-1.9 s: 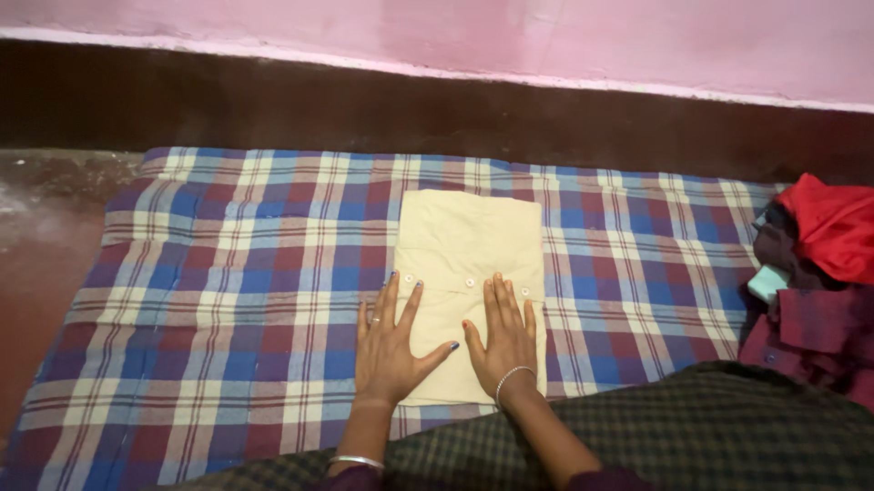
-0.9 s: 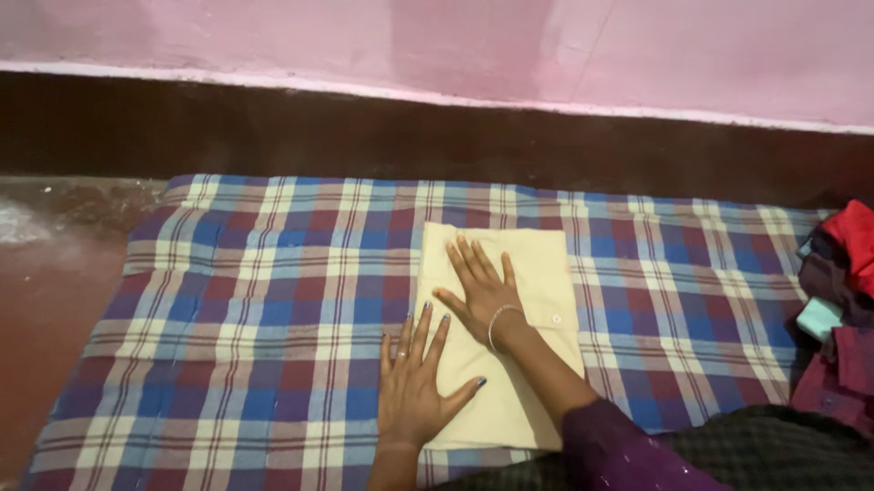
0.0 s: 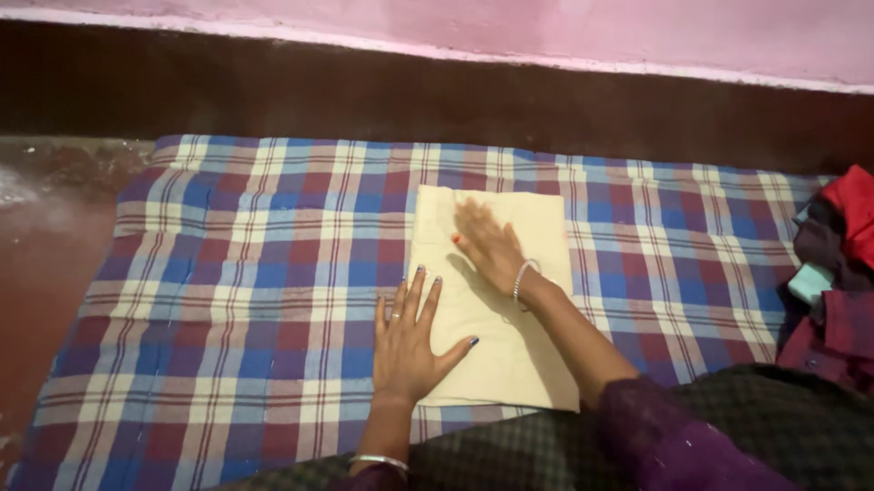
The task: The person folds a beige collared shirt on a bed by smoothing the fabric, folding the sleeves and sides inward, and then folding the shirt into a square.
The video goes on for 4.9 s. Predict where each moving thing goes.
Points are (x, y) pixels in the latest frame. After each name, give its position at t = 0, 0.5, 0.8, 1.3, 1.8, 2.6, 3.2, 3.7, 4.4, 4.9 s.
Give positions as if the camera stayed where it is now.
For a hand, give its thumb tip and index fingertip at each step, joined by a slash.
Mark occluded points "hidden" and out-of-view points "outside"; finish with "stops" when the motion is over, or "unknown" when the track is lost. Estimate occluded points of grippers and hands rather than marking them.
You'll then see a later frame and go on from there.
left hand: (474, 340)/(437, 277) (472, 342)/(436, 278) (473, 342)/(435, 279) (473, 342)/(435, 279) (482, 286)/(457, 244) (479, 288)/(453, 242) (486, 286)/(453, 242) (506, 294)/(450, 244) (536, 293)/(490, 235) (529, 295)/(486, 240)
right hand: (457, 244)/(467, 205) (503, 254)/(528, 212) (502, 272)/(533, 227) (491, 300)/(531, 258) (489, 300)/(529, 258) (489, 303)/(486, 279) (490, 301)/(509, 264) (504, 308)/(557, 266) (512, 309)/(549, 280) (513, 309)/(551, 280)

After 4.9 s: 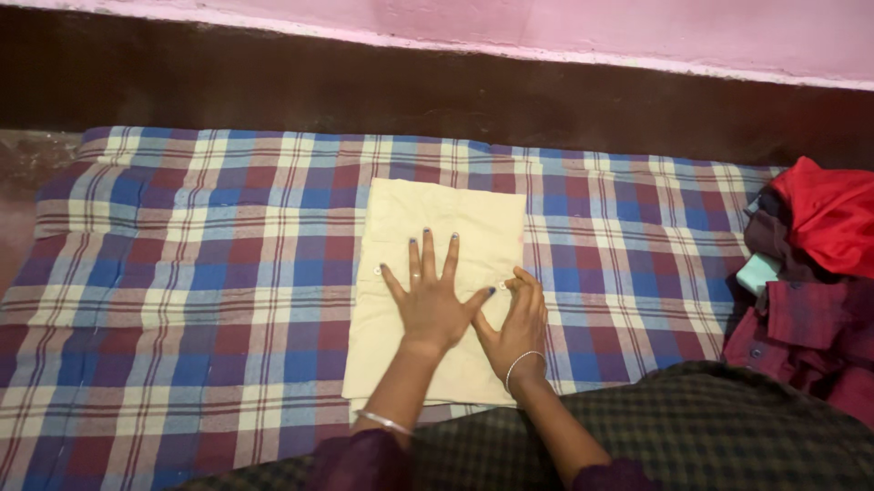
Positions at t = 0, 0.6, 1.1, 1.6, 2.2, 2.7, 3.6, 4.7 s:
left hand: (488, 294)/(447, 238) (416, 297)/(391, 250) stops
right hand: (473, 309)/(511, 279) (465, 302)/(504, 269) (424, 309)/(452, 253) (420, 258)/(444, 206) (384, 239)/(415, 187) (348, 244)/(378, 189) (429, 236)/(469, 194) (457, 294)/(501, 249)

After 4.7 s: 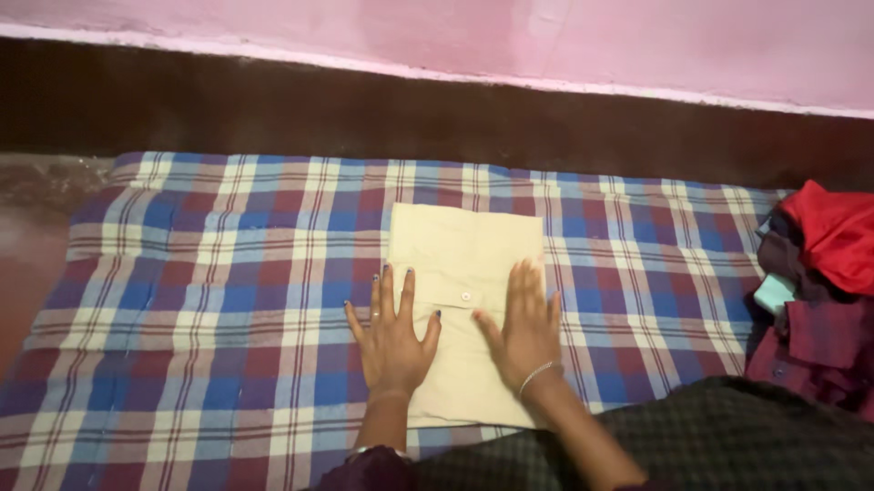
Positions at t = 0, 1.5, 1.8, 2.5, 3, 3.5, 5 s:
beige collared shirt: (467, 312) (482, 211) (487, 328) (474, 315) (471, 312) (463, 304) (458, 305)
left hand: (435, 315)/(408, 269) (509, 268)/(520, 224) (472, 354)/(454, 304) (396, 312)/(381, 281) (387, 294)/(378, 287) (368, 282)/(367, 275) (433, 304)/(407, 261)
right hand: (477, 313)/(520, 268) (599, 273)/(537, 266) (618, 298)/(581, 298) (559, 318)/(571, 311) (558, 279)/(563, 277) (548, 249)/(549, 250) (536, 258)/(547, 254)

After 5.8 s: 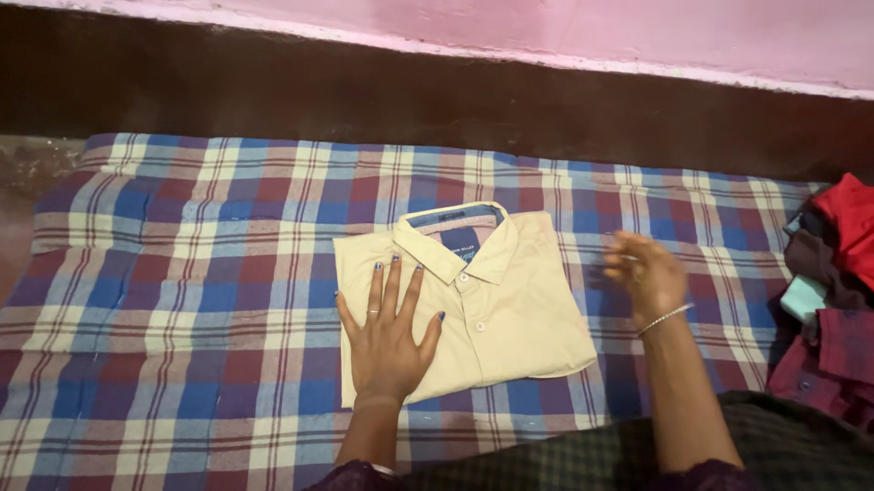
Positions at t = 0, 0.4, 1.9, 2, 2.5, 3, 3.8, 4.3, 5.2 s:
right hand: (619, 244)/(611, 238) (540, 239)/(546, 242) (549, 271)/(547, 263) (550, 275)/(548, 258) (545, 250)/(544, 253) (551, 228)/(539, 240) (548, 230)/(537, 239) (554, 231)/(544, 236) (555, 251)/(557, 270)

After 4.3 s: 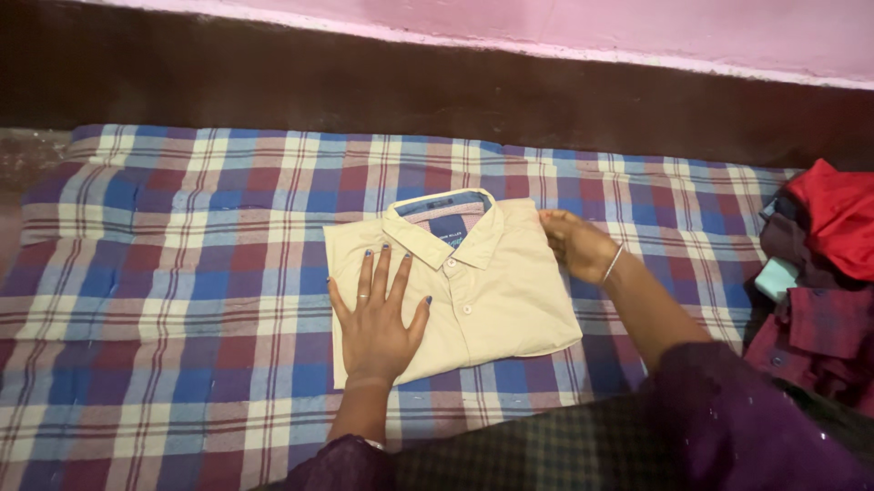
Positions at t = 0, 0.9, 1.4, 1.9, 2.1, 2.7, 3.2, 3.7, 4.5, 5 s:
left hand: (424, 301)/(406, 257) (424, 303)/(405, 258) (426, 301)/(409, 256) (426, 304)/(407, 258) (426, 304)/(408, 258) (426, 298)/(398, 249) (363, 271)/(338, 242) (341, 275)/(333, 279) (413, 290)/(387, 248) (416, 295)/(396, 251)
right hand: (541, 216)/(531, 222) (542, 236)/(544, 255) (534, 210)/(535, 210) (477, 254)/(507, 208) (477, 259)/(510, 212) (482, 267)/(524, 226) (483, 267)/(523, 227) (484, 268)/(524, 228) (484, 270)/(524, 231) (467, 258)/(487, 231)

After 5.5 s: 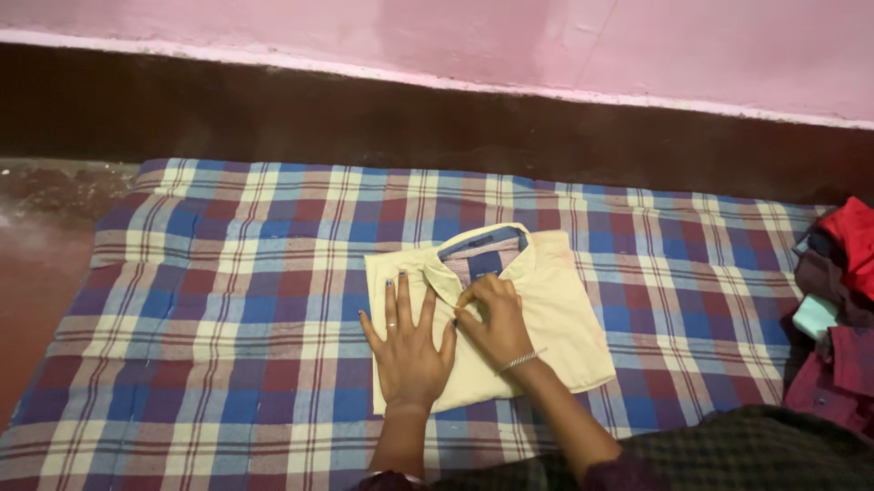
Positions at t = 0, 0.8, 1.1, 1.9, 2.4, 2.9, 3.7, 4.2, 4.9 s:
left hand: (451, 325)/(430, 285) (440, 295)/(430, 297) (455, 298)/(431, 299) (446, 300)/(427, 289) (462, 305)/(419, 266) (467, 309)/(433, 260) (464, 305)/(432, 262) (466, 305)/(436, 262) (480, 307)/(432, 258)
right hand: (461, 310)/(465, 303) (460, 287)/(457, 287) (461, 286)/(461, 289) (465, 297)/(458, 288) (467, 298)/(460, 287) (463, 283)/(461, 285) (446, 261)/(462, 261) (443, 259)/(446, 257) (500, 313)/(507, 295)

